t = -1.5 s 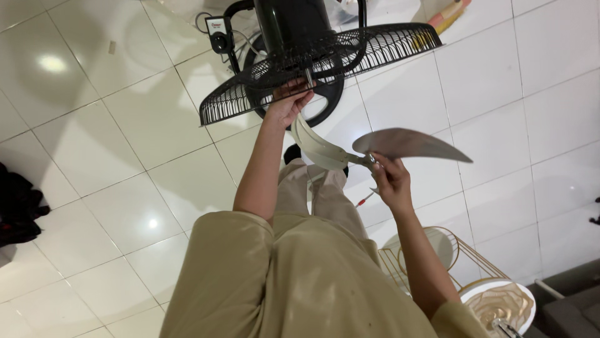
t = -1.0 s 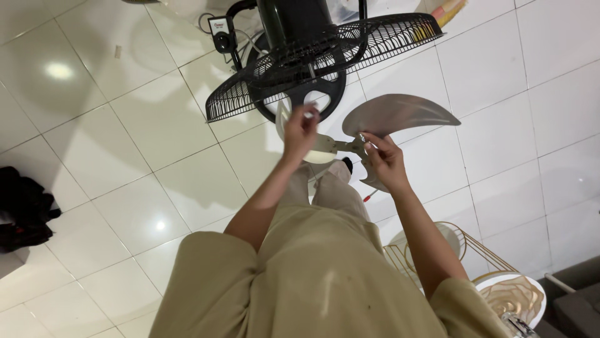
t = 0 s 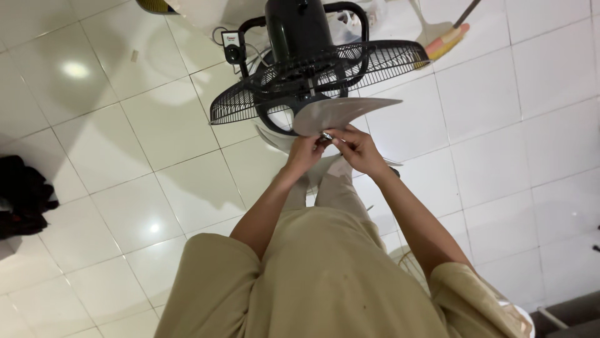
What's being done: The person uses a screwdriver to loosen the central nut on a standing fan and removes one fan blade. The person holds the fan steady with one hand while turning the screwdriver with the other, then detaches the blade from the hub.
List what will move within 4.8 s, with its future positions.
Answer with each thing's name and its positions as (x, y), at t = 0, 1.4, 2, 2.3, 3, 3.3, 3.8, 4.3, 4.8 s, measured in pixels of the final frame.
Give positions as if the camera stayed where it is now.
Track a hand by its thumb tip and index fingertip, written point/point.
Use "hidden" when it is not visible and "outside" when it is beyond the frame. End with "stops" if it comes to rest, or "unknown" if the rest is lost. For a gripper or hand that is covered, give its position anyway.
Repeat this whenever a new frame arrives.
grey metal fan blade assembly: (322, 137) (287, 112) (286, 115) (286, 116) (284, 118) (283, 117) (284, 119) (284, 115) (280, 117)
black and yellow screwdriver: (391, 171) hidden hidden hidden hidden hidden (386, 161) stops
small silver screw: (327, 136) (327, 149) (328, 151) (326, 150) (327, 151) (327, 150) (323, 136) (326, 127) (323, 138)
left hand: (324, 143)/(326, 135) (282, 116)/(286, 115) (280, 117)/(282, 111) (281, 117)/(280, 107) (279, 119)/(279, 113) (278, 120)/(275, 113) (277, 120)/(276, 115) (279, 119)/(279, 116) (274, 119)/(274, 117)
right hand: (335, 141)/(328, 132) (336, 154)/(325, 145) (335, 156)/(324, 147) (334, 156)/(323, 147) (335, 157)/(325, 148) (334, 156)/(324, 147) (328, 140)/(319, 133) (332, 132)/(324, 124) (330, 141)/(321, 134)

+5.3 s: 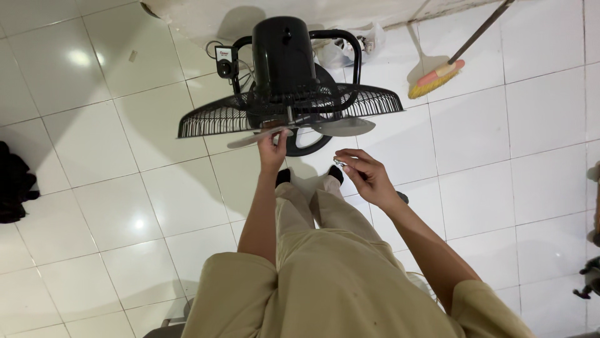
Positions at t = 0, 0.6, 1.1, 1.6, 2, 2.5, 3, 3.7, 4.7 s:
black and yellow screwdriver: (398, 195) (402, 200) (399, 197) (384, 167) (366, 139) (363, 125) stops
small silver screw: (339, 163) (345, 167) (341, 165) (318, 138) hidden hidden hidden hidden hidden
left hand: (287, 131)/(284, 128) (296, 129)/(293, 112) (289, 130)/(286, 113) (283, 126)/(275, 113) (282, 128)/(281, 124) (284, 125)/(282, 116) (290, 126)/(287, 118) (293, 127)/(289, 116) (302, 125)/(296, 113)
right hand: (345, 167)/(337, 159) (350, 171)/(341, 163) (347, 171)/(338, 162) (325, 142)/(318, 134) (310, 125)/(303, 116) (311, 116)/(301, 111) (310, 112)/(305, 109) (304, 117)/(304, 108) (311, 116)/(310, 105)

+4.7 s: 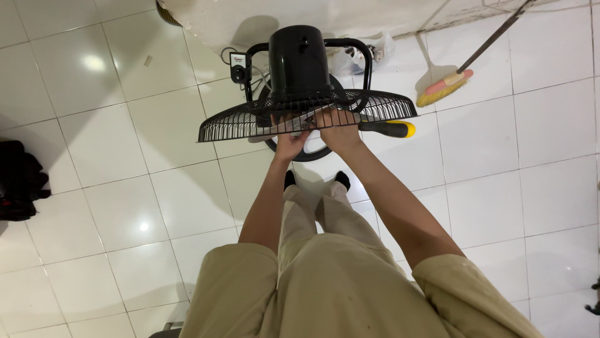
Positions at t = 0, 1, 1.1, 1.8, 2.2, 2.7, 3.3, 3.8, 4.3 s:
black and yellow screwdriver: (370, 127) (371, 131) (371, 131) (374, 135) (363, 131) (362, 136) (363, 137) (362, 142) (368, 132)
right hand: (320, 120)/(320, 109) (323, 122)/(321, 112) (324, 122)/(321, 111) (349, 148)/(339, 131) (377, 143)/(364, 127) (387, 151)/(375, 141) (381, 150)/(390, 131) (384, 155)/(389, 135) (387, 142)/(396, 128)

